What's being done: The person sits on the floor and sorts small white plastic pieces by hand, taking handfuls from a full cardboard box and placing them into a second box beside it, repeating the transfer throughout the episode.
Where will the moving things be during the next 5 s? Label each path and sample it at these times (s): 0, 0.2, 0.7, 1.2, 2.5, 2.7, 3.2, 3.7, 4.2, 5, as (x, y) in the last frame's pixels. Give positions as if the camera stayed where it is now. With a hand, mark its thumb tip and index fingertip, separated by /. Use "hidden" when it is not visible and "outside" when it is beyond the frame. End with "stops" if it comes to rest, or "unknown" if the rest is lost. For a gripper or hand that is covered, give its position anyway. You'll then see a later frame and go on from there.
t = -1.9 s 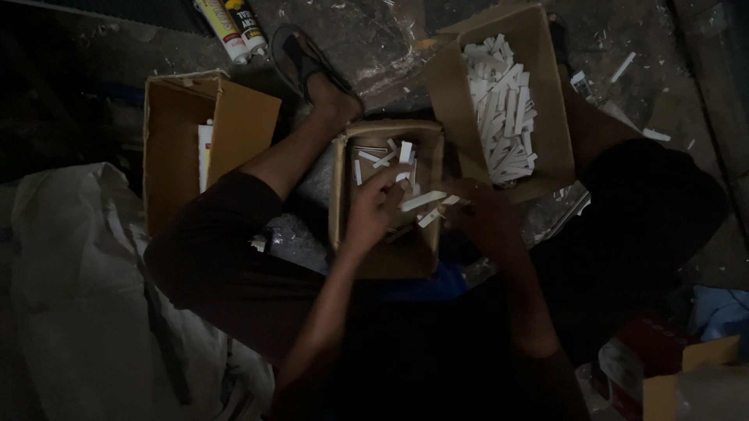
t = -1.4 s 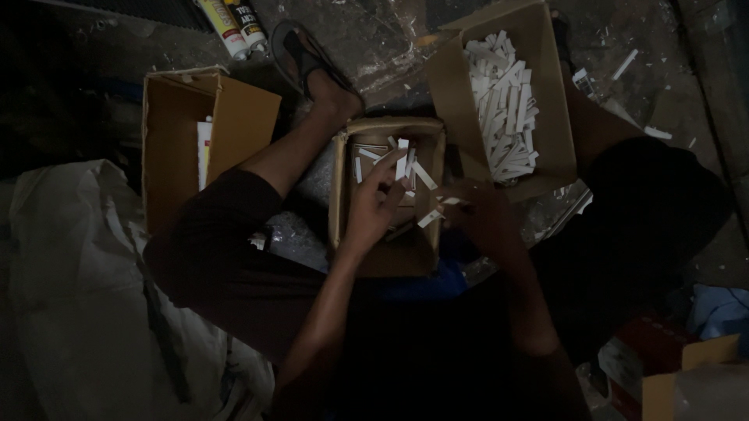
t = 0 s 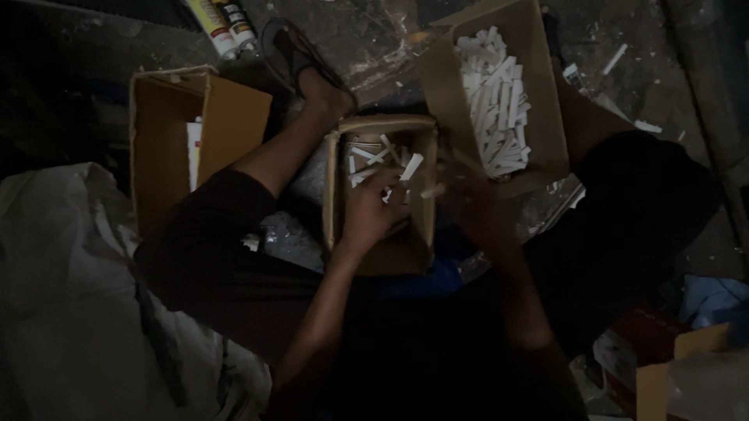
handful of white plastic pieces: hidden hidden hidden hidden (393, 203) (407, 231) (423, 186) (448, 215) (459, 214) (469, 213)
left hand: (401, 190)/(402, 171) (388, 188)/(387, 164) (402, 192)/(399, 170) (408, 199)/(410, 181) (389, 207)/(403, 186) (403, 231)/(411, 208) (421, 198)/(425, 180) (443, 231)/(442, 210) (433, 215)/(442, 205) (326, 81)/(335, 71)
right hand: (440, 191)/(439, 170) (459, 177)/(464, 151) (449, 88)/(522, 53) (455, 94)/(501, 53) (397, 233)/(409, 191) (406, 253)/(417, 214) (427, 218)/(441, 176) (450, 238)/(462, 205) (462, 241)/(478, 213) (472, 231)/(489, 208)

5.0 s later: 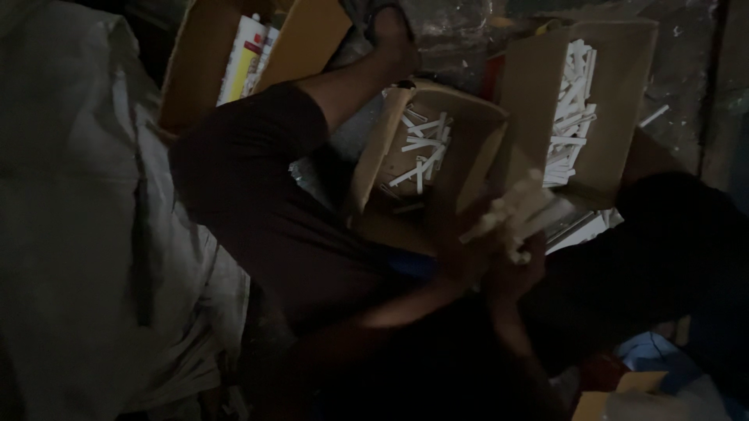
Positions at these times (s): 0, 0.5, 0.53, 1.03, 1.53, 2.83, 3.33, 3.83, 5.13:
handful of white plastic pieces: (513, 215) (431, 264) (430, 265) (427, 274) (417, 287) (437, 340) (433, 328) (437, 323) (376, 309)
left hand: (421, 29)/(429, 22) (426, 269)/(435, 266) (424, 269)/(432, 266) (424, 275)/(443, 276) (423, 281)/(437, 288) (446, 54)/(432, 4) (444, 47)/(431, 5) (450, 74)/(439, 43) (388, 303)/(403, 316)
right hand: (504, 233)/(525, 217) (436, 298)/(450, 266) (438, 301)/(450, 269) (455, 303)/(460, 289) (449, 350)/(447, 319) (491, 234)/(493, 232) (470, 186)/(474, 181) (485, 233)/(470, 220) (430, 304)/(417, 292)

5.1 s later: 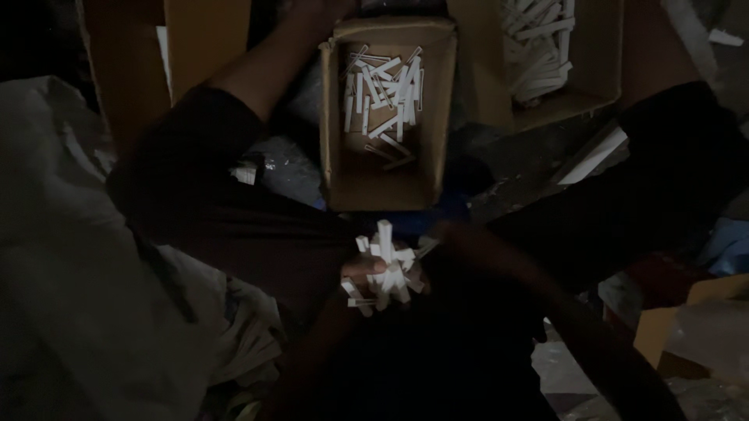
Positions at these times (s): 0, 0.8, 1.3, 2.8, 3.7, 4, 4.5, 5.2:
handful of white plastic pieces: (384, 269) (394, 272) (383, 279) (337, 76) (395, 97) (374, 85) (426, 118) (362, 89)
left hand: (393, 262)/(414, 270) (398, 242)/(419, 246) (398, 254)/(419, 256) (325, 64)/(354, 51) (387, 85)/(410, 81) (368, 67)/(391, 56) (434, 110)/(446, 111) (360, 67)/(371, 59)
right hand: (443, 252)/(429, 242) (436, 153)/(428, 146) (431, 254)/(415, 247) (409, 196)/(424, 173) (441, 144)/(446, 141) (461, 149)/(458, 155) (437, 133)/(448, 110) (467, 134)/(472, 129)

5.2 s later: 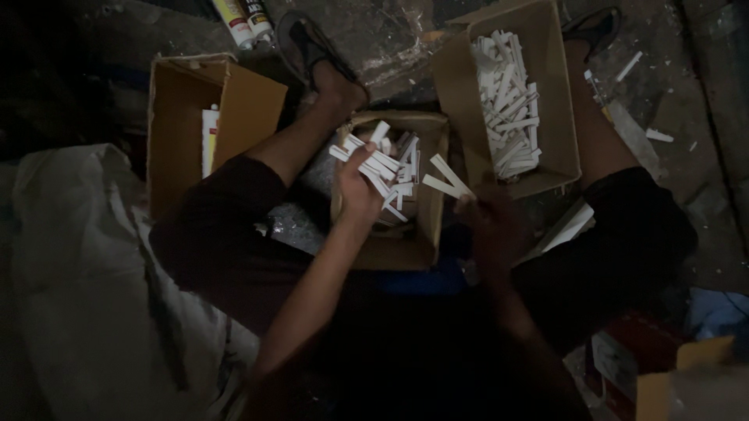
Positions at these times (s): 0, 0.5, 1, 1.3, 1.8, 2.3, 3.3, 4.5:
handful of white plastic pieces: (371, 164) (428, 206) (374, 168) (414, 197) (396, 181) (411, 191) (370, 164) (361, 157)
left hand: (371, 146)/(379, 141) (440, 193)/(447, 193) (378, 151)/(389, 135) (417, 182)/(434, 167) (392, 153)/(412, 145) (408, 174)/(434, 154) (377, 149)/(391, 138) (373, 149)/(380, 143)
right hand: (460, 202)/(464, 198) (452, 197)/(459, 187) (450, 203)/(456, 188) (427, 206)/(435, 189) (434, 205)/(436, 190) (416, 214)/(425, 197) (415, 221)/(416, 204) (500, 159)/(486, 123)

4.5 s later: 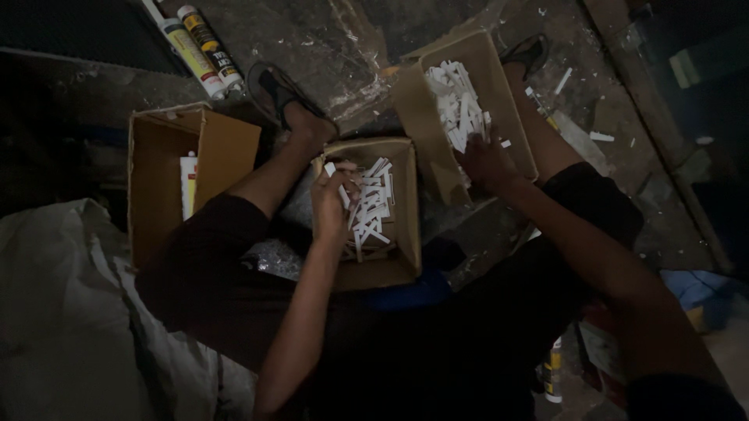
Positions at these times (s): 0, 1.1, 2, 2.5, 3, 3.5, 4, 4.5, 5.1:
handful of white plastic pieces: (477, 138) (423, 203) (413, 218) (421, 215) (407, 238) (420, 211) (436, 205) (412, 204) (419, 205)
left hand: (347, 175)/(353, 168) (391, 182)/(409, 192) (415, 205)/(419, 194) (400, 193)/(383, 173) (361, 168)/(377, 176) (404, 202)/(408, 202) (399, 214)/(379, 177) (402, 201)/(396, 189) (390, 182)/(402, 185)
right hand: (465, 172)/(448, 141) (412, 198)/(411, 200) (394, 222)/(395, 212) (401, 219)/(400, 206) (383, 248)/(380, 232) (415, 182)/(412, 196) (425, 174)/(431, 206) (414, 187)/(400, 199) (419, 182)/(403, 177)

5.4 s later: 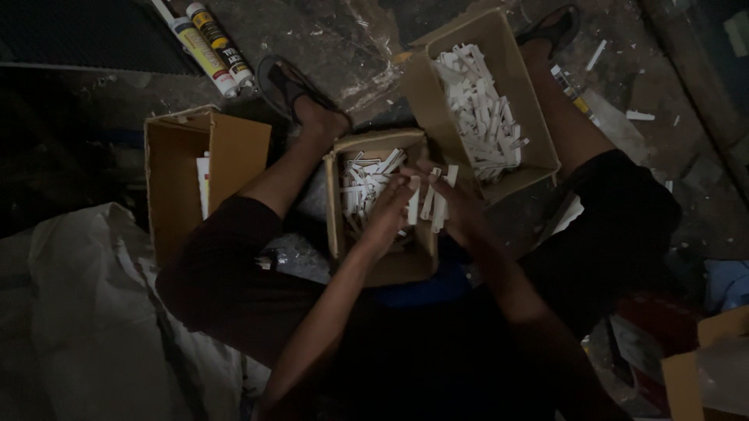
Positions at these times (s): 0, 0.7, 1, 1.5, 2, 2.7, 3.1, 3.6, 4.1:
left hand: (412, 181)/(420, 175) (398, 177)/(397, 172) (388, 164)/(420, 180) (395, 170)/(420, 186) (400, 170)/(414, 188) (399, 173)/(394, 174) (383, 165)/(351, 153) (397, 171)/(375, 156) (409, 177)/(397, 161)
right hand: (436, 175)/(420, 169) (437, 179)/(419, 168) (435, 179)/(410, 171) (437, 179)/(413, 175) (423, 186)/(414, 180) (423, 178)/(416, 163) (434, 159)/(428, 146) (444, 101)/(498, 68) (444, 151)/(474, 100)

